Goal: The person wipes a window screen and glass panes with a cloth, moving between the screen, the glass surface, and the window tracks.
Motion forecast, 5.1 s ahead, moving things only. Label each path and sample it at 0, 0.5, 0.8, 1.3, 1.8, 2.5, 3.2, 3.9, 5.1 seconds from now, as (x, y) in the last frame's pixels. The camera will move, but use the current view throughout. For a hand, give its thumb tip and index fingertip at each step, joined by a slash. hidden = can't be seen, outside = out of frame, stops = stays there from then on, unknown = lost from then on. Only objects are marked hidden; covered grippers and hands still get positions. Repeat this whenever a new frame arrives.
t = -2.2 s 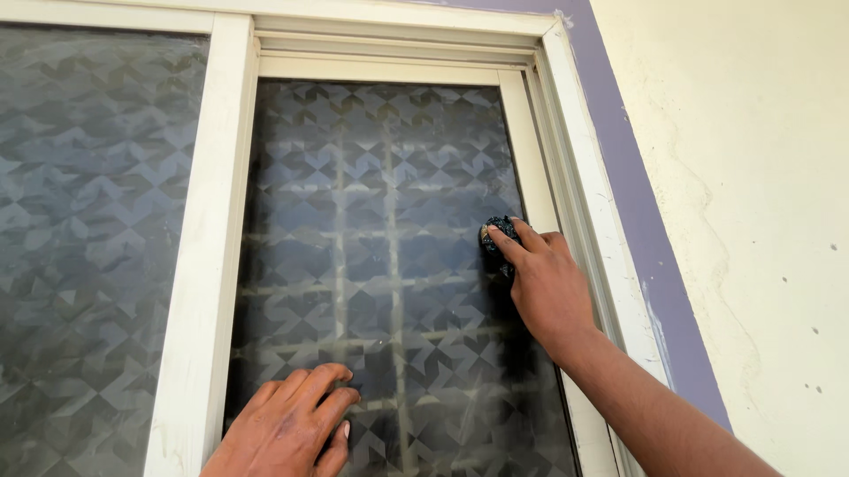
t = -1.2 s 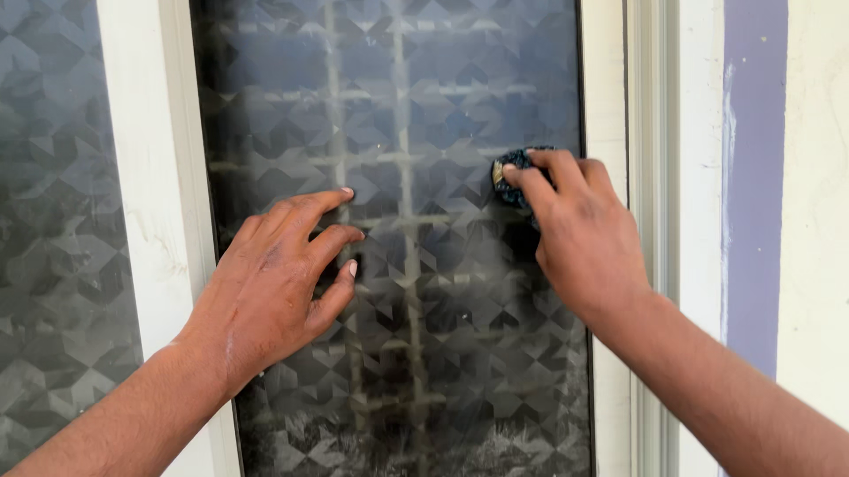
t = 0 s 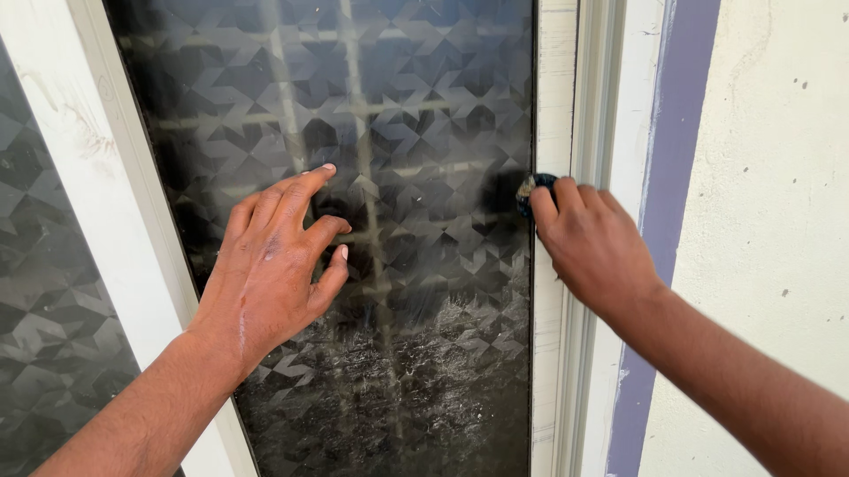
dark blue patterned cloth: (535, 195) (497, 240) (457, 335) (420, 354) (367, 381) (274, 346) (280, 414) outside outside
left hand: (340, 251)/(336, 233) (355, 312)/(361, 281) (337, 340)/(353, 299) (268, 348)/(316, 308) (264, 384)/(270, 321) (180, 471)/(155, 395) outside/(166, 465) outside outside
right hand: (575, 221)/(560, 200) (520, 277)/(492, 239) (496, 344)/(442, 337) (457, 366)/(401, 359) (412, 388)/(350, 390) (310, 377)/(249, 368) (322, 416)/(254, 427) outside outside

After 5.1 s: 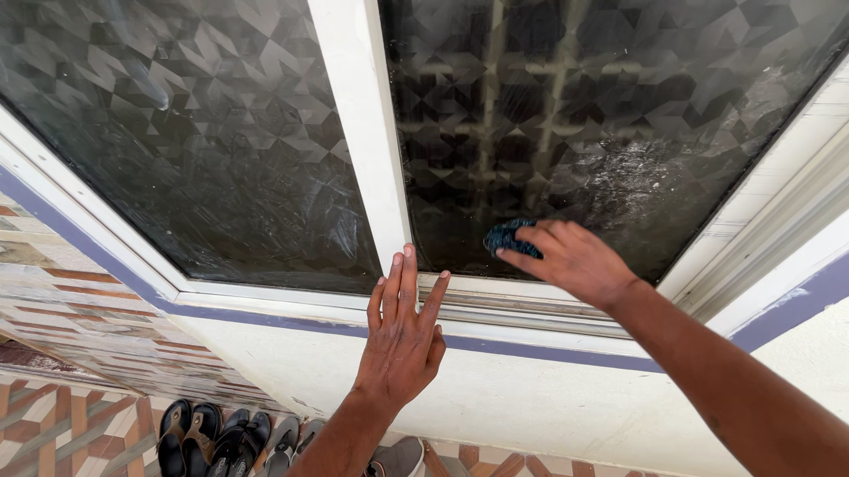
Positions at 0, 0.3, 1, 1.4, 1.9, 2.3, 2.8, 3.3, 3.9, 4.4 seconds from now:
dark blue patterned cloth: (512, 240) (595, 191) (614, 292) (680, 168) (774, 46) outside outside outside (470, 277) (499, 287)
left hand: (434, 327)/(442, 270) (467, 288)/(485, 233) (499, 300)/(509, 261) (526, 279)/(536, 239) (526, 231)/(532, 208) (495, 212)/(498, 194) (442, 223)/(442, 210) (439, 297)/(436, 287) (414, 329)/(416, 289) (464, 310)/(465, 271)
right hand: (551, 257)/(501, 251) (613, 226)/(571, 219) (635, 323)/(607, 289) (681, 213)/(678, 161) (710, 115)/(778, 44) outside outside outside (482, 309)/(455, 294) (533, 320)/(502, 302)

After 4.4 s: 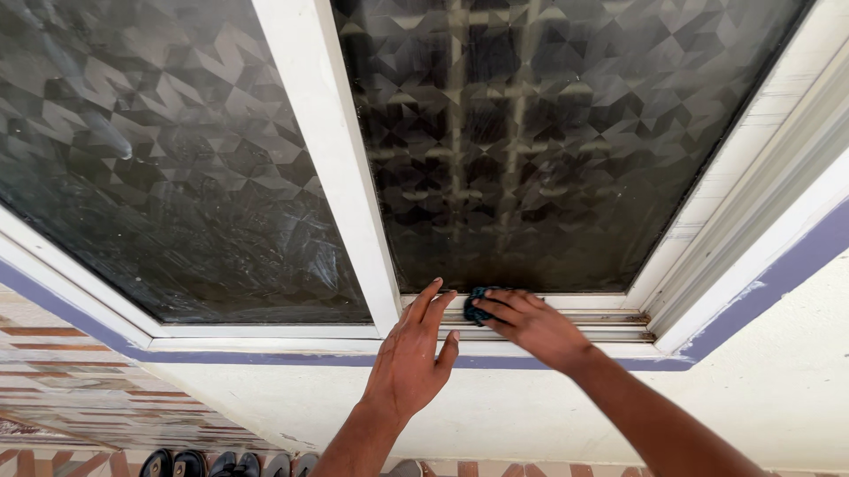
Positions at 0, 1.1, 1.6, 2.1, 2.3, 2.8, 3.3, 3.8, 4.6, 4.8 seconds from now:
dark blue patterned cloth: (483, 305) (571, 304) (675, 193) outside outside hidden hidden hidden hidden hidden
left hand: (451, 334)/(448, 294) (432, 348)/(434, 321) (518, 280)/(524, 261) (514, 135)/(520, 112) outside outside unknown
right hand: (519, 334)/(488, 319) (592, 330)/(570, 307) (722, 195)/(689, 159) outside outside unknown

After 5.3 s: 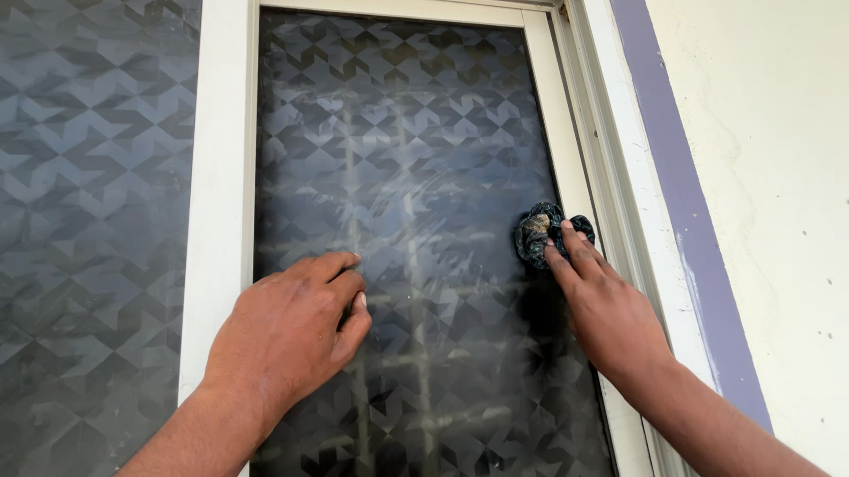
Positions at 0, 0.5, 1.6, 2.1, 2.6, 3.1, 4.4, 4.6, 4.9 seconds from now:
dark blue patterned cloth: (548, 236) outside outside (251, 381) outside outside (193, 69) (179, 151) (180, 199)
left hand: (362, 303)/(350, 290) outside outside/(330, 476) outside outside (16, 462)/(62, 389) (100, 245)/(104, 193) (84, 259)/(94, 213) (44, 221)/(60, 169)
right hand: (591, 295)/(551, 241) outside outside/(353, 439) (254, 377)/(264, 339) outside outside/(160, 476) (242, 95)/(186, 63) (216, 184)/(174, 153) (239, 225)/(169, 187)

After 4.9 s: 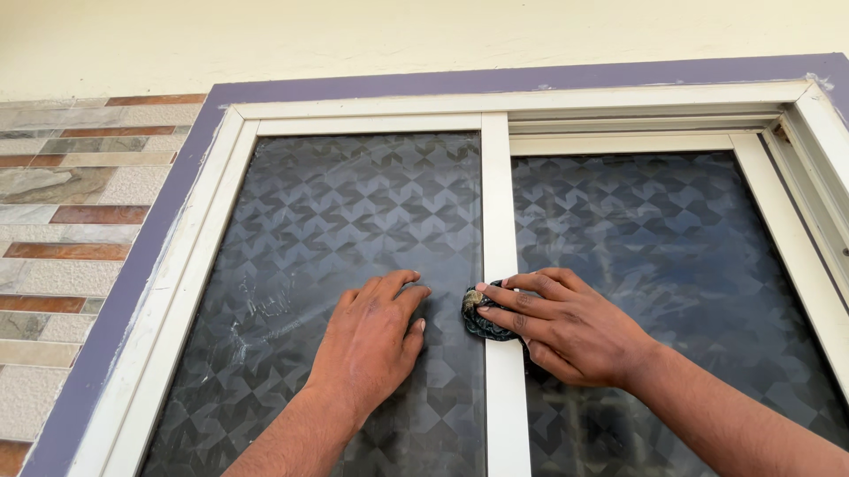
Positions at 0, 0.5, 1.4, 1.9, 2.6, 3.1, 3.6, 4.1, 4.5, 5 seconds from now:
dark blue patterned cloth: (490, 311) (479, 289) (495, 141) (470, 240) outside outside outside outside outside outside
left hand: (419, 323)/(423, 289) (427, 285)/(422, 254) (414, 295)/(412, 257) (404, 315)/(411, 274) outside outside outside outside outside outside
right hand: (528, 333)/(484, 303) (513, 317)/(478, 303) (500, 147)/(480, 137) (484, 256)/(462, 256) outside outside outside outside outside outside

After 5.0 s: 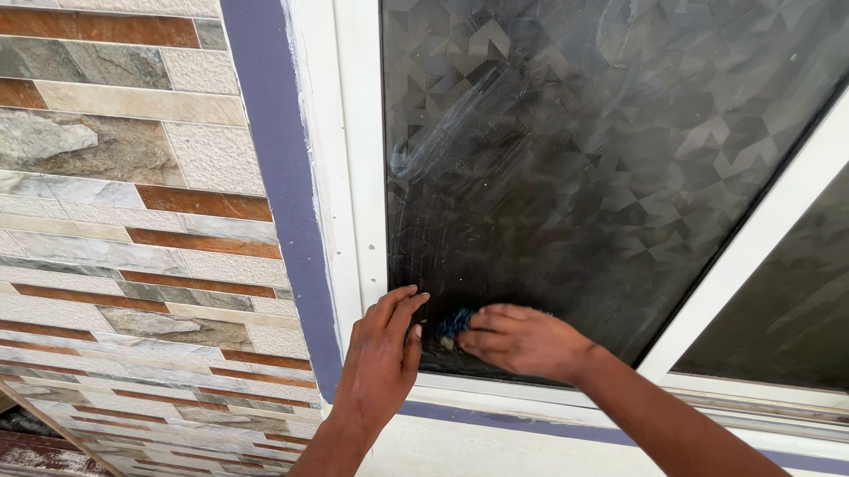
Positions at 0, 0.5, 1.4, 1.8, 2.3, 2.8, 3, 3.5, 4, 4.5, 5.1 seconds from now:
dark blue patterned cloth: (458, 329) (416, 277) (411, 196) (418, 371) (561, 388) (585, 387) (556, 387) (405, 351) outside outside hidden
left hand: (416, 332)/(423, 299) (364, 288)/(369, 255) (330, 360)/(333, 332) (354, 388)/(358, 363) (352, 403)/(358, 382) (408, 424)/(414, 400) (395, 424)/(398, 394) (379, 358)/(386, 326) (349, 86)/(364, 47) outside outside
right hand: (494, 331)/(460, 318) (452, 281)/(411, 267) (444, 248)/(403, 224) (457, 411)/(438, 391) (587, 431)/(554, 403) (601, 440)/(571, 401) (557, 447)/(544, 401) (431, 396)/(411, 371) (551, 31)/outside outside outside

